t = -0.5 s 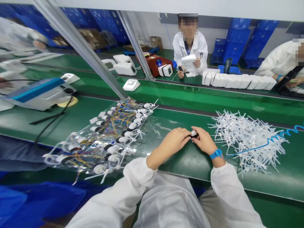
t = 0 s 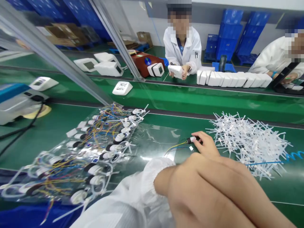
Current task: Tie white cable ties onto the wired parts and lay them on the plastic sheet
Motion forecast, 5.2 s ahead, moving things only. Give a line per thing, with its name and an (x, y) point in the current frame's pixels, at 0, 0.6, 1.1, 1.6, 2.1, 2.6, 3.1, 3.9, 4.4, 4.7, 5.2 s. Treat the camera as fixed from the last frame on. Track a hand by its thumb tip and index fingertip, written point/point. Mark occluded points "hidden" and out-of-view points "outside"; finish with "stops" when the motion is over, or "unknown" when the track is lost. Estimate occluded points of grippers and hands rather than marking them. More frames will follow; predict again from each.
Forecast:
white cross-shaped tie: hidden hidden hidden (219, 124) (210, 113) (202, 128) (208, 132) (207, 137) (208, 134) (207, 137) (207, 137)
right hand: (193, 139)/(190, 136) (195, 141)/(192, 140) (195, 143)/(193, 144) (195, 143)/(193, 142) (197, 139)/(194, 135) (209, 131)/(203, 125) (207, 131)/(206, 129) (199, 136)/(205, 135) stops

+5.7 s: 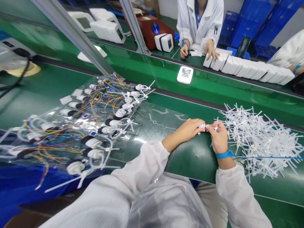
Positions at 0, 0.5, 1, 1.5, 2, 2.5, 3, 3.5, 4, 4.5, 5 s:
black and white wired motor part: (202, 127) (201, 126) (201, 127) (200, 126) (202, 127) (201, 124) (197, 119) (201, 117) stops
white cross-shaped tie: (216, 128) (215, 129) (214, 130) (215, 130) (216, 132) (216, 129) (208, 123) (213, 119) stops
left hand: (205, 129)/(204, 129) (205, 128)/(204, 128) (204, 130)/(202, 130) (205, 130)/(205, 126) (205, 130)/(206, 129) (206, 126)/(207, 123) (197, 121)/(201, 116) (196, 130)/(203, 130) (202, 129)/(203, 128) (202, 128)/(203, 127) (203, 127)/(204, 126)
right hand: (206, 125)/(213, 126) (206, 127)/(206, 126) (205, 128)/(204, 128) (207, 128)/(206, 127) (208, 128)/(205, 129) (209, 127)/(209, 126) (208, 126)/(212, 119) (212, 127)/(211, 119) (209, 128)/(209, 122) (208, 128)/(210, 121) (211, 125)/(213, 122)

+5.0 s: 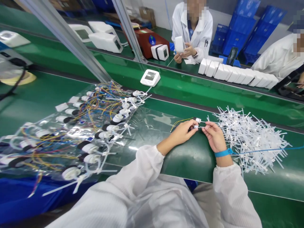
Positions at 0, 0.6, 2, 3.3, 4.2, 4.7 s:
right hand: (205, 126)/(207, 123) (201, 128)/(202, 126) (199, 129)/(202, 125) (198, 128)/(197, 129) (201, 126)/(200, 126) (198, 128)/(197, 128)

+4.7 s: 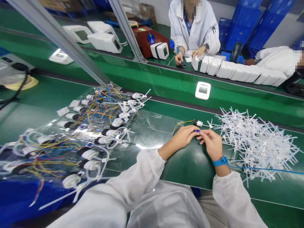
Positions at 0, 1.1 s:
right hand: (200, 132)/(199, 132) (203, 132)/(205, 126)

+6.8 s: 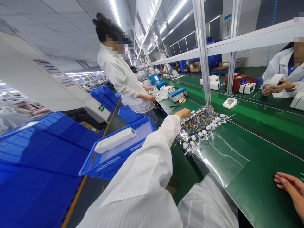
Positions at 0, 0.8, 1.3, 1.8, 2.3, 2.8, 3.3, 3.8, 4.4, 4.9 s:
black and white wired motor part: hidden (191, 115) (187, 102) (184, 87) (188, 67) (246, 99) (272, 149) (281, 171) (281, 176) (272, 159)
right hand: (281, 178)/(277, 174) (281, 177)/(276, 175) (282, 176)/(277, 174) (282, 176)/(276, 174) (280, 176)/(274, 173) (281, 187)/(280, 162) outside/(303, 169) outside (285, 177)/(298, 162) outside

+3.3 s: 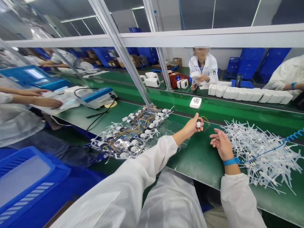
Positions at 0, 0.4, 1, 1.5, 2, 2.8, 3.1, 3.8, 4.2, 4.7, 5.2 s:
black and white wired motor part: (198, 124) (204, 136) (206, 139) (201, 131) (201, 133) (202, 134) (203, 135) (203, 135) (201, 136) (202, 137) (204, 136)
white cross-shaped tie: hidden hidden hidden (220, 132) (224, 135) (216, 131) (214, 131) (213, 131) (212, 131) (213, 134) (219, 132)
left hand: (200, 110)/(202, 120) (207, 128)/(211, 132) (213, 137)/(212, 139) (203, 124)/(203, 128) (204, 126)/(204, 130) (208, 132)/(205, 132) (208, 132)/(206, 131) (207, 132)/(207, 130) (208, 130)/(207, 132) (209, 131)/(208, 134) (208, 135)/(209, 130)
right hand: (217, 131)/(214, 130) (217, 131)/(217, 127) (208, 139)/(213, 127) (222, 132)/(222, 130) (225, 134)/(225, 135) (217, 136)/(219, 138) (213, 136)/(218, 135) (212, 137)/(215, 129) (212, 134)/(213, 129) (210, 134)/(210, 136) (219, 131)/(218, 132)

